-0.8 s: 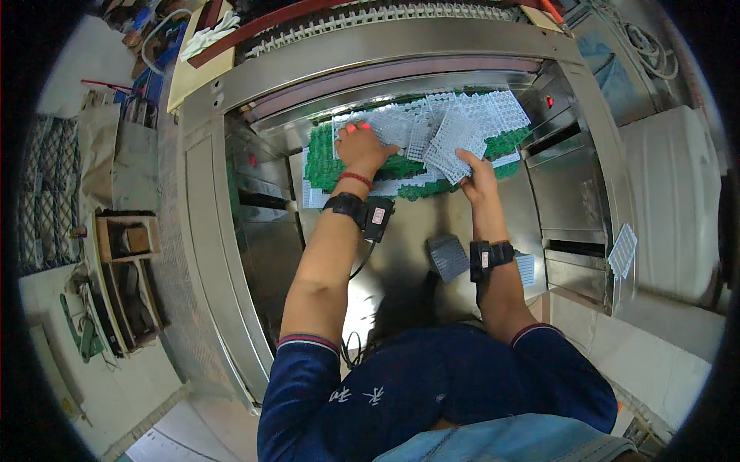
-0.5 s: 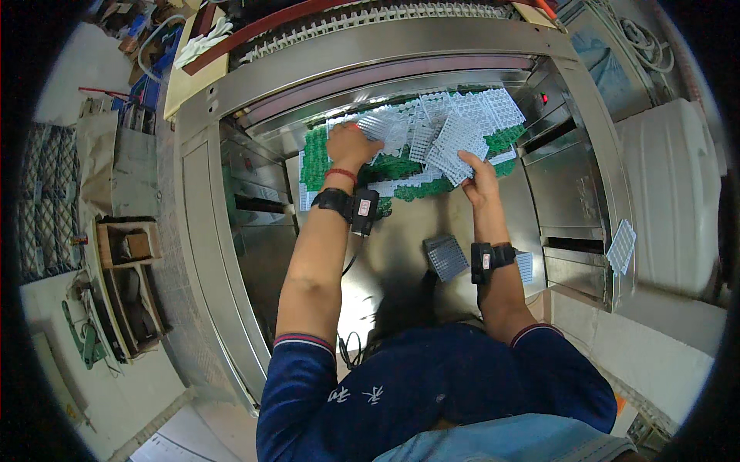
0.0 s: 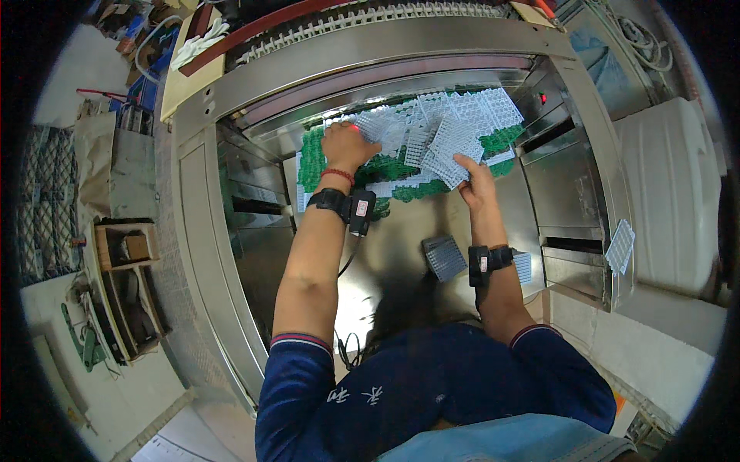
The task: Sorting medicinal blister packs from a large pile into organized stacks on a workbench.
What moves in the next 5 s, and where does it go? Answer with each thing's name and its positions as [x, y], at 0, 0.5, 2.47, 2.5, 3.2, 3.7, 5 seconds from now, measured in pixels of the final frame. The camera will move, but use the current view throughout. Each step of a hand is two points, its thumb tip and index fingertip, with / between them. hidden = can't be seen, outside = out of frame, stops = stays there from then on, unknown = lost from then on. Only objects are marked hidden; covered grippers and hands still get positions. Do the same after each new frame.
stack of silver blister packs: [452, 150] [436, 150] [372, 258] [371, 258] [356, 260] [365, 251] [354, 253]
left hand: [376, 149]/[349, 136] [416, 164]/[381, 148] [368, 271]/[373, 263] [368, 271]/[373, 263] [346, 272]/[358, 249] [353, 272]/[361, 243] [355, 270]/[355, 248]
right hand: [459, 159]/[460, 152] [444, 160]/[446, 151] [369, 276]/[367, 251] [370, 275]/[368, 248] [376, 261]/[371, 254] [393, 238]/[391, 233] [375, 259]/[383, 246]

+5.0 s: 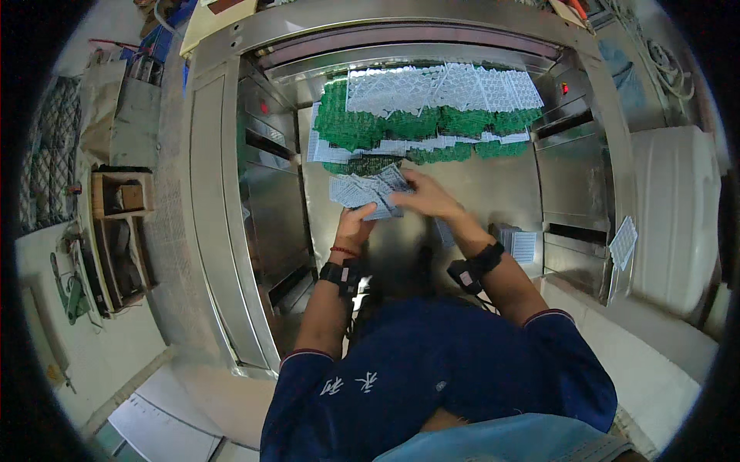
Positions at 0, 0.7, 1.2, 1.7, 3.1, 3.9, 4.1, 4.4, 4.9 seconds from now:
stack of silver blister packs: [370, 192] [360, 209] [366, 213] [363, 214] [362, 220] [379, 211] [414, 214] [534, 240] [559, 243]
left hand: [370, 208]/[371, 188] [369, 222]/[338, 194] [371, 225]/[356, 205] [375, 228]/[347, 202] [371, 233]/[352, 212] [385, 222]/[371, 204] [414, 219]/[410, 206] [490, 237]/[491, 231] [567, 243]/[551, 231]
right hand: [393, 198]/[400, 188] [370, 217]/[368, 192] [366, 220]/[379, 183] [368, 209]/[379, 189] [375, 190]/[373, 182] [381, 222]/[387, 192] [420, 227]/[424, 195] [543, 250]/[537, 227] [565, 249]/[559, 239]

